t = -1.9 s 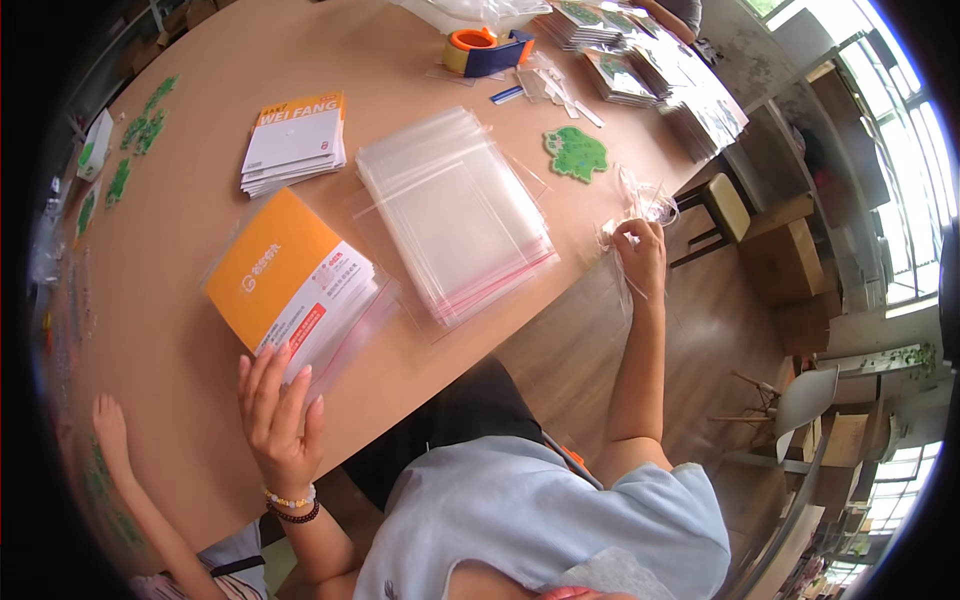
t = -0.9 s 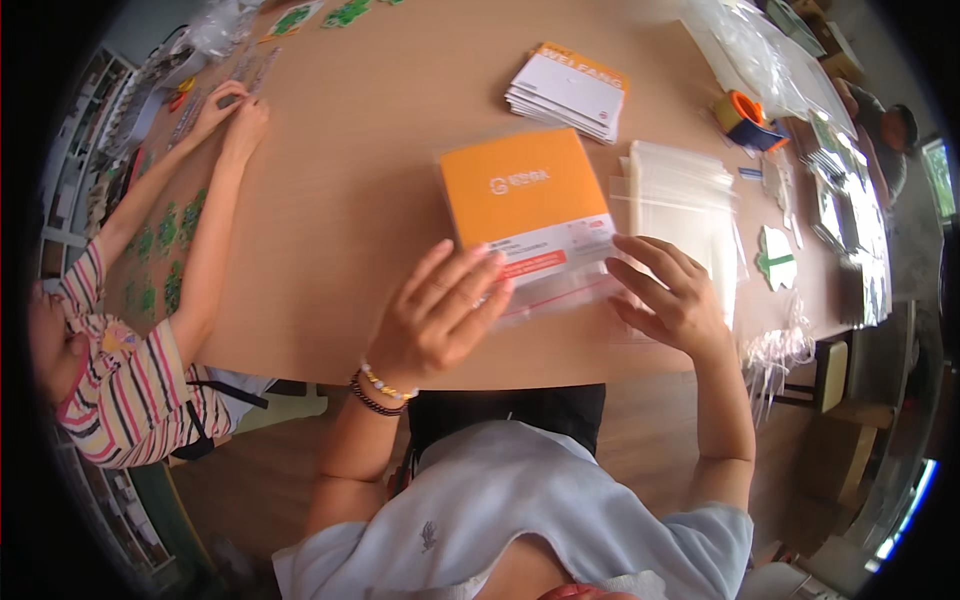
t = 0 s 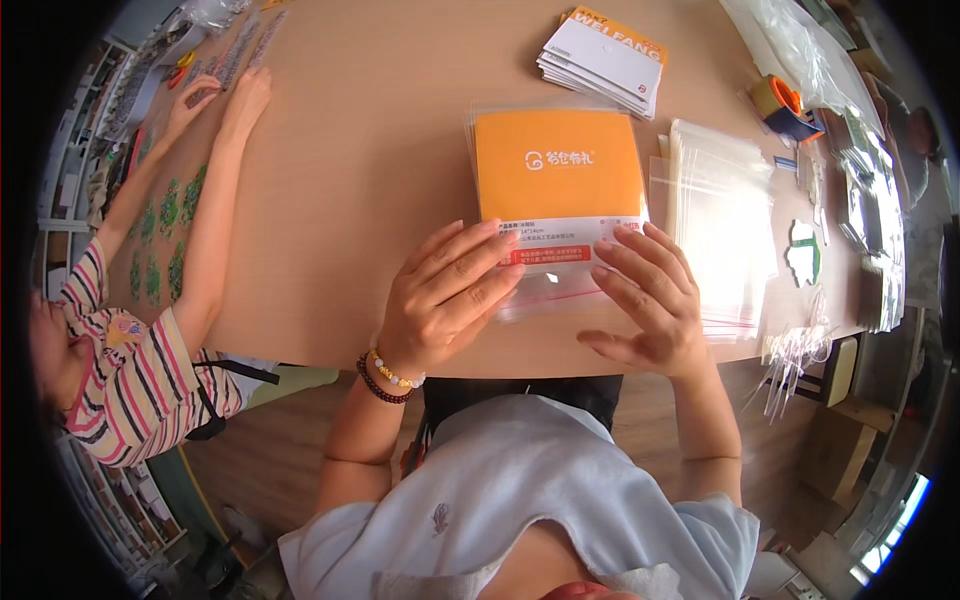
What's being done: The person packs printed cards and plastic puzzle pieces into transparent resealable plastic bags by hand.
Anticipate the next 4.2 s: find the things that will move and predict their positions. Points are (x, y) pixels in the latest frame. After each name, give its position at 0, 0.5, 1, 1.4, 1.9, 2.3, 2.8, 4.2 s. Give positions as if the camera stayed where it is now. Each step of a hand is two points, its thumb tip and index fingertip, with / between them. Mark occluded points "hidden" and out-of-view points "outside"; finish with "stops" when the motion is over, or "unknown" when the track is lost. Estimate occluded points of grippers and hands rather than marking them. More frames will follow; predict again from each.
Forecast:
orange card in clear bag: (559, 187) (563, 189) (568, 194) (566, 193) (567, 198) (572, 188) (559, 214) (598, 196)
left hand: (505, 289)/(516, 266) (496, 289)/(505, 275) (498, 278)/(482, 274) (501, 270)/(484, 274) (500, 267)/(482, 276) (500, 256)/(479, 268) (530, 250)/(511, 267) (461, 234)/(478, 239)
right hand: (590, 306)/(595, 267) (632, 280)/(633, 268) (632, 275)/(643, 266) (633, 259)/(647, 257) (640, 256)/(648, 261) (638, 250)/(651, 257) (663, 266)/(655, 234) (514, 282)/(517, 228)

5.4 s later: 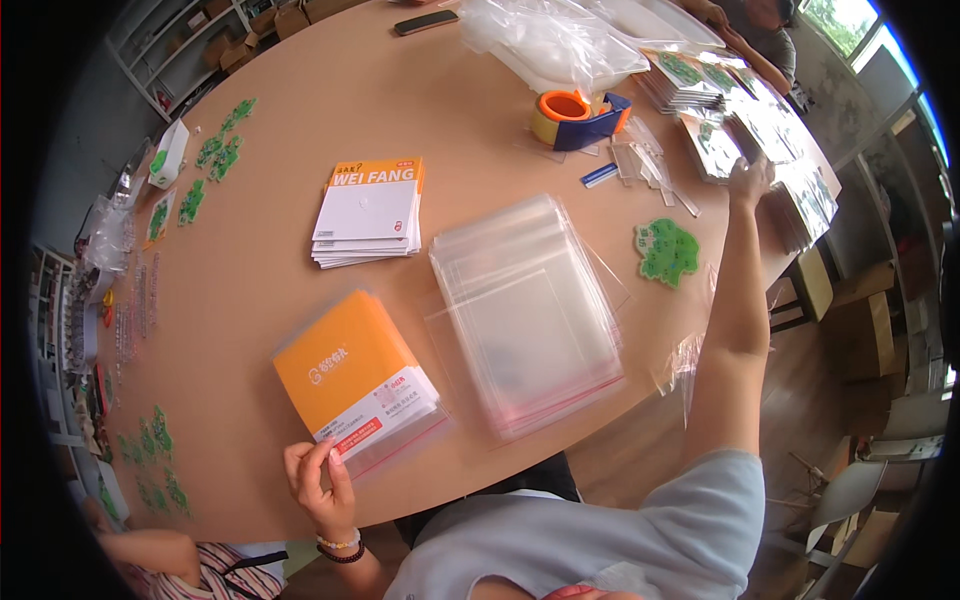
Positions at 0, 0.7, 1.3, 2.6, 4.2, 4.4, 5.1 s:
thin adhesive backing strip: hidden hidden hidden hidden (396, 442) (405, 438) (714, 329)
left hand: (335, 457)/(328, 443) (361, 461)/(341, 429) (367, 470)/(335, 427) (341, 454)/(339, 438) (379, 462)/(363, 463) (377, 462)/(362, 462) (355, 456)/(344, 458)
right hand: (732, 153)/(750, 153) (444, 381)/(421, 354) (380, 478)/(382, 464) (358, 457)/(357, 443) (396, 482)/(374, 464) (402, 475)/(384, 462) (719, 314)/(721, 311)

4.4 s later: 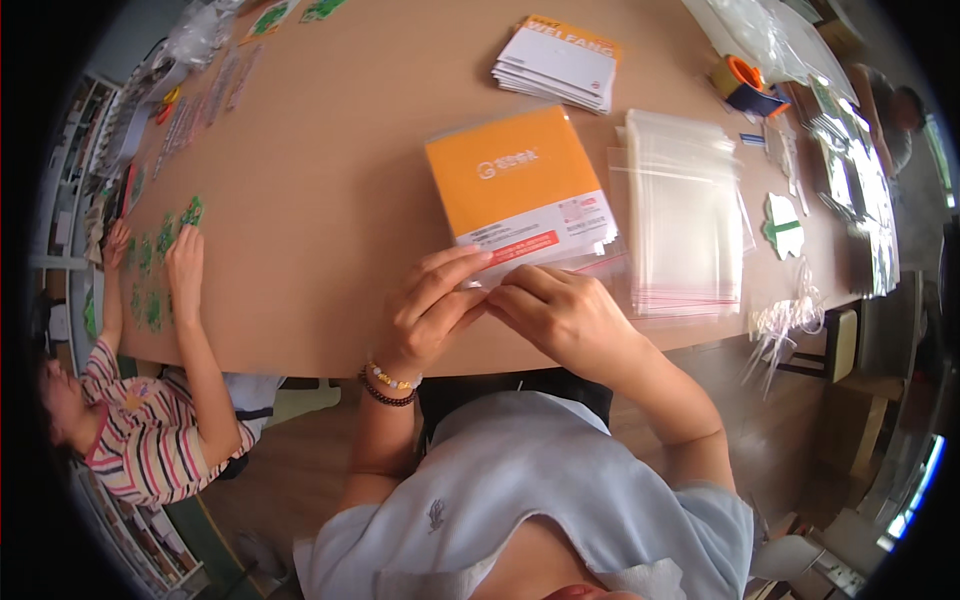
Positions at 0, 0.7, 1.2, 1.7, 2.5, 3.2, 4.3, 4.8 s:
thin adhesive backing strip: (543, 274) (793, 310) (798, 307) hidden hidden hidden hidden hidden
left hand: (485, 298)/(474, 290) (462, 283)/(453, 280) (490, 280)/(497, 255) (468, 283)/(475, 267) (463, 293)/(454, 286) (456, 273)/(435, 282) (466, 260)/(440, 281) (460, 254)/(452, 272)
right hand: (517, 317)/(506, 295) (802, 299)/(802, 298) (802, 310)/(807, 297) (558, 296)/(543, 259) (593, 277)/(600, 265) (595, 248)/(612, 255) (565, 294)/(545, 262) (527, 287)/(525, 248)

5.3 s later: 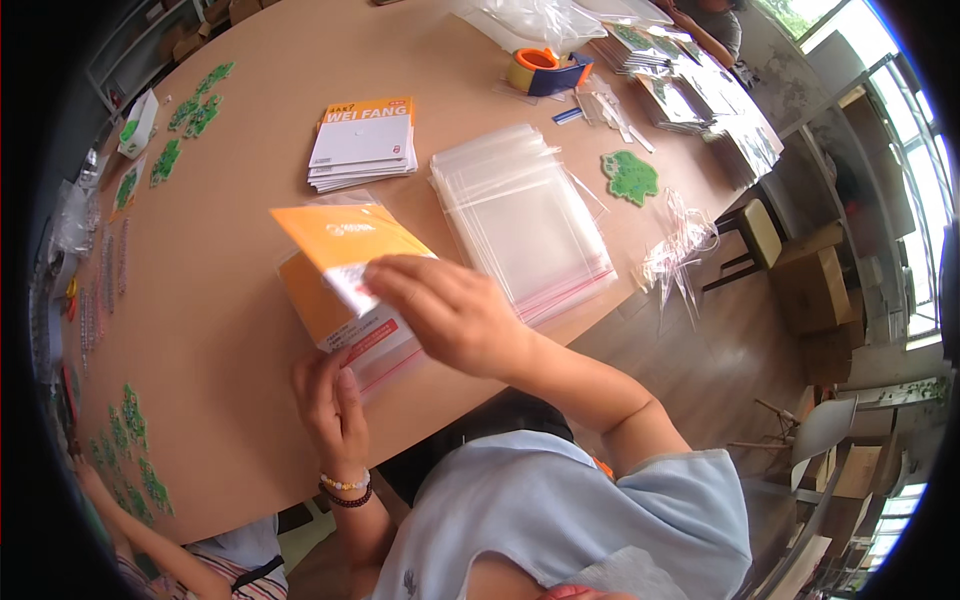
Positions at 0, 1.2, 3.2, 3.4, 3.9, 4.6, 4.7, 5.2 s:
orange card in clear bag: (357, 250) (666, 88) (667, 99) stops
orange card in clear bag: (333, 310) (333, 310) (363, 289) (363, 290) (364, 282) (363, 290) stops
left hand: (345, 371)/(341, 352) (377, 407)/(361, 363) (342, 388)/(337, 372) (346, 383)/(341, 367) (368, 365)/(360, 339) (358, 389)/(354, 378) (361, 389)/(355, 382) (357, 383)/(345, 388)
right hand: (410, 288)/(389, 262) (674, 93)/(670, 75) (672, 244)/(677, 245) (671, 245)/(675, 246) (585, 279)/(600, 231) (464, 320)/(455, 308) (467, 321)/(462, 308) (454, 315)/(488, 299)

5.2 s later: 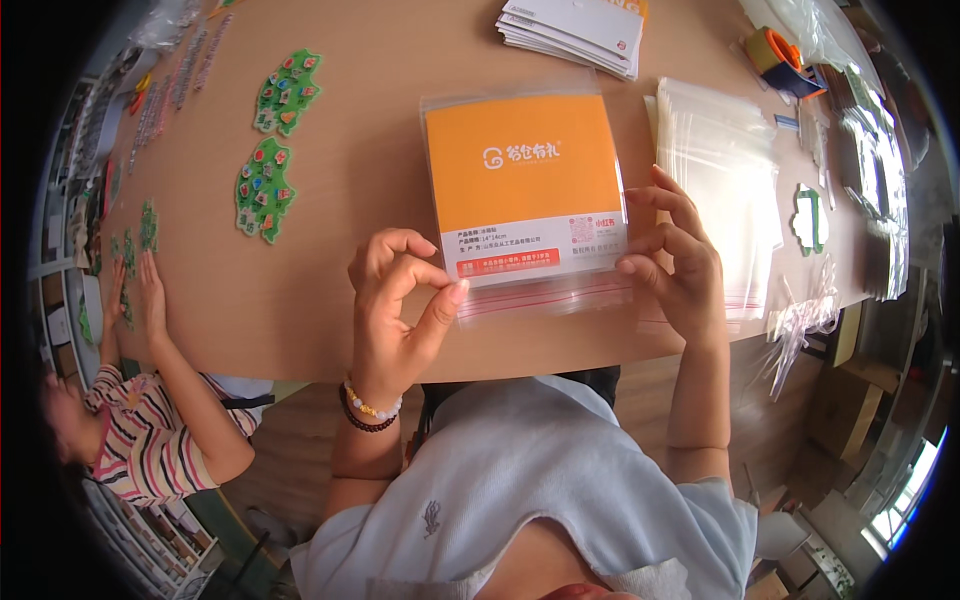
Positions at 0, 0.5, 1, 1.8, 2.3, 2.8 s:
orange card in clear bag: (525, 187) (523, 185) (520, 183) (523, 181) (516, 187) (857, 149)
left hand: (464, 289)/(445, 287) (459, 274)/(435, 287) (460, 260)/(440, 281) (444, 243)/(439, 262) (417, 248)/(434, 260) (417, 268)/(423, 265)
right hand: (610, 264)/(653, 268) (614, 248)/(635, 253) (624, 257)/(622, 232) (501, 288)/(501, 238) (493, 289)/(486, 242) (879, 191)/(878, 180)

